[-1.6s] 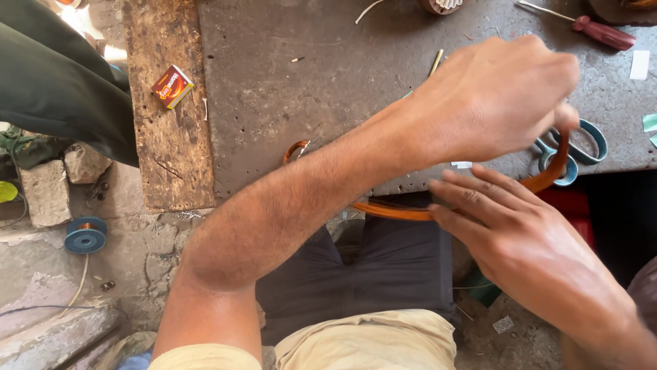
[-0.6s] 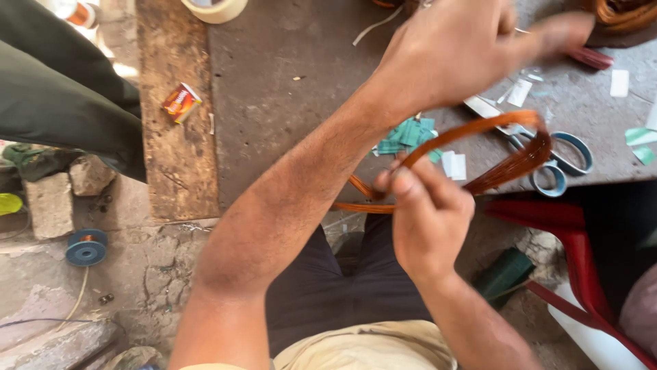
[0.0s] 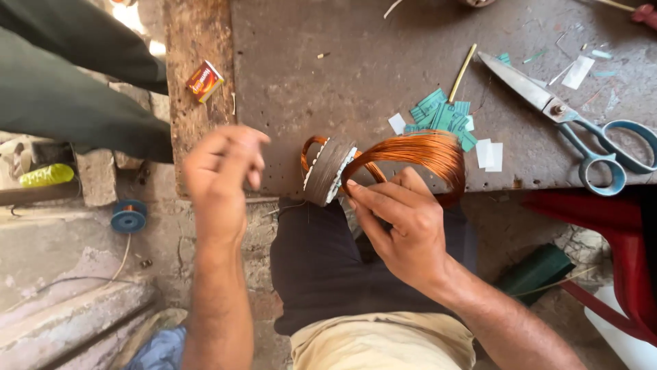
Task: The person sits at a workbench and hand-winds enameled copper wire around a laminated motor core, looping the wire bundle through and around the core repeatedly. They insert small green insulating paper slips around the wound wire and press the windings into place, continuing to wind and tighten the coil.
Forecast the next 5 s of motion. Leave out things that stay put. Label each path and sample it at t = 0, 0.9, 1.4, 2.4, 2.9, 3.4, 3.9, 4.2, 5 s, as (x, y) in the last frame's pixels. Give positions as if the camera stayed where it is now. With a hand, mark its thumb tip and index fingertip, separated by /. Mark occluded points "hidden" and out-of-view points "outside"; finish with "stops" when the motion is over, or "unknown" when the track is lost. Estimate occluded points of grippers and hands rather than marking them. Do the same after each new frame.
copper wire coil: (411, 159) (395, 193) (393, 197) (382, 194) (384, 194) (386, 187) (382, 178) (379, 179) (379, 189)
left hand: (239, 133)/(252, 140) (321, 189)/(333, 190) (320, 190)/(328, 190) (305, 179)/(317, 171) (305, 182)/(316, 168) (307, 179)/(313, 169) (298, 178)/(300, 170) (290, 176)/(290, 171) (293, 171)/(288, 170)
right hand: (353, 204)/(350, 184) (350, 204)/(349, 190) (346, 208)/(345, 193) (340, 208)/(342, 192) (341, 209)/(343, 194) (342, 207)/(343, 194) (340, 208)/(344, 196) (341, 213)/(341, 193) (347, 211)/(340, 197)

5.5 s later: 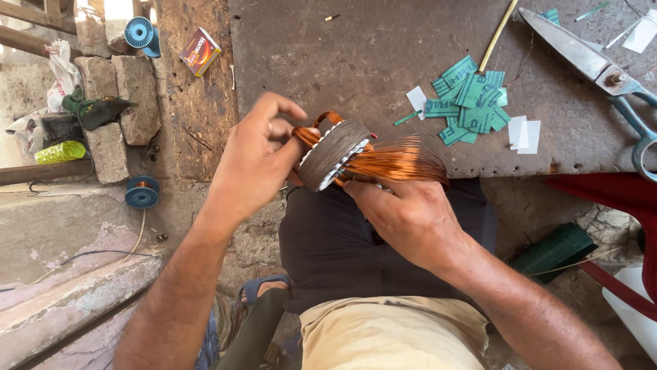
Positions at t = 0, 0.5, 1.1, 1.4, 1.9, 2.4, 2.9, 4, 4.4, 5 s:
laminated motor core: (334, 155) (335, 141) (331, 150) (333, 150) (336, 147) (335, 148) (330, 144) (330, 154) stops
copper wire coil: (392, 164) (396, 138) (394, 157) (395, 155) (395, 152) (397, 154) (393, 149) (400, 170) stops
green insulating paper slip: hidden hidden hidden hidden hidden hidden hidden (460, 173) (393, 254) (381, 267)
left hand: (299, 132)/(296, 120) (302, 133)/(317, 117) (296, 133)/(318, 120) (300, 131)/(323, 123) (296, 127)/(322, 123) (301, 132)/(321, 123) (302, 125)/(318, 119) (331, 243)/(319, 236) (375, 259)/(379, 239) (369, 274)/(362, 260)
right hand: (355, 193)/(347, 178) (365, 203)/(352, 188) (368, 201)/(344, 176) (365, 201)/(345, 183) (366, 201)/(346, 181) (362, 198)/(345, 182) (363, 199)/(353, 181) (464, 184)/(465, 154) (397, 271)/(403, 247) (387, 279)/(385, 256)

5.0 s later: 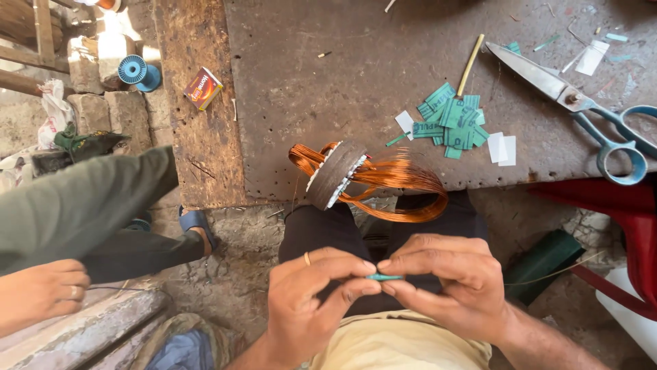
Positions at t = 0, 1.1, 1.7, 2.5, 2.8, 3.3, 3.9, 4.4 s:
laminated motor core: (336, 175) (341, 172) (343, 170) (343, 171) (343, 170) (336, 169) (320, 178) (319, 180)
copper wire coil: (395, 185) (395, 185) (395, 185) (396, 183) (394, 184) (398, 174) (386, 186) (387, 196)
green insulating paper slip: (384, 276) hidden hidden hidden hidden (346, 188) hidden hidden
left hand: (373, 283)/(366, 270) (355, 211)/(326, 146) (355, 207)/(326, 145) (356, 207)/(329, 145) (356, 205)/(327, 142) (295, 167)/(292, 138) (299, 170)/(311, 153) (304, 164)/(310, 151)
right hand: (390, 288)/(387, 266) (356, 205)/(358, 194) (362, 212)/(369, 203) (365, 202)/(366, 191) (357, 198)/(364, 188) (367, 206)/(356, 186) (370, 212)/(351, 193) (368, 214)/(348, 195)

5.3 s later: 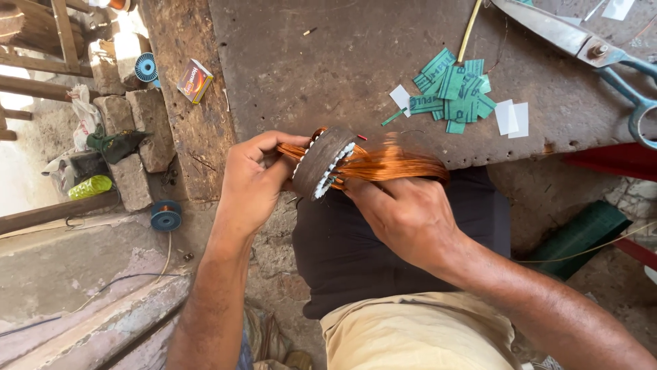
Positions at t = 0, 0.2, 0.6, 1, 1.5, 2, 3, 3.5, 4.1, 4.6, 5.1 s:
laminated motor core: (323, 162) (325, 160) (325, 156) (324, 157) (313, 159) (312, 167) (320, 160) (322, 157) (320, 157) (323, 154) (327, 149)
copper wire coil: (392, 165) (393, 162) (388, 158) (384, 151) (361, 171) (367, 190) (360, 197) (363, 205) (375, 197) (371, 198) (378, 201)
left hand: (293, 159)/(309, 141) (294, 155)/(309, 133) (289, 151)/(311, 132) (289, 142)/(304, 135) (281, 161)/(287, 133) (293, 155)/(304, 143) (298, 148)/(315, 139) (303, 145)/(317, 135) (304, 145)/(317, 136) (304, 141)/(315, 133) (315, 145)/(319, 138)
right hand: (354, 196)/(352, 179) (353, 195)/(349, 181) (371, 204)/(352, 183) (365, 201)/(344, 182) (334, 187)/(319, 153) (368, 178)/(361, 164) (357, 182)/(346, 168) (343, 175)/(336, 162) (384, 172)/(384, 175) (355, 163)/(351, 160) (362, 151)/(355, 148)

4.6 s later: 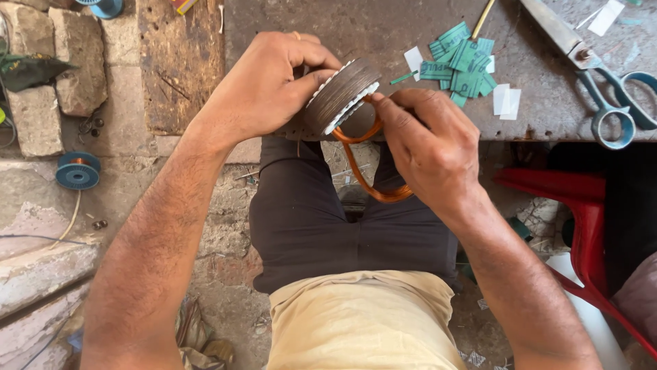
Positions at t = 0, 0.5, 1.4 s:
laminated motor core: (342, 98) (349, 93) (353, 81)
left hand: (325, 79)/(339, 73) (335, 86)/(343, 78) (325, 63)/(324, 64)
right hand: (379, 108)/(380, 100) (388, 96)/(386, 90) (389, 89)/(389, 87)

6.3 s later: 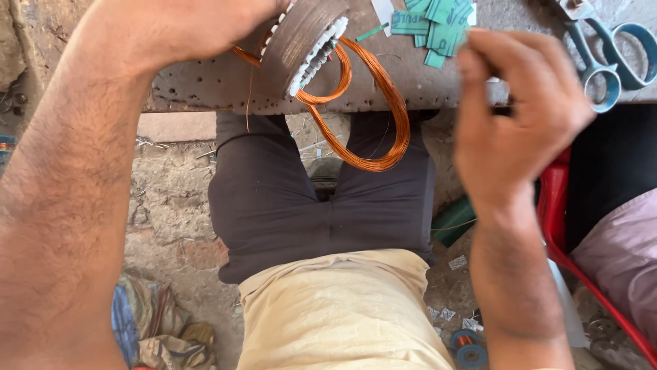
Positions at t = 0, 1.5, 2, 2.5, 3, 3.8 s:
laminated motor core: (304, 43) (253, 32) (253, 32) (295, 18) (323, 8) outside
green insulating paper slip: hidden (393, 153) (354, 188) (350, 67) (351, 44) (345, 34)
left hand: outside/(274, 6) (324, 166)/(312, 133) (341, 204)/(345, 175) (305, 30)/outside outside/(333, 1) outside
right hand: (465, 56)/(464, 42) (403, 154)/(414, 139) (356, 198)/(368, 171) (361, 82)/(371, 63) (354, 57)/(361, 40) (353, 50)/(353, 29)

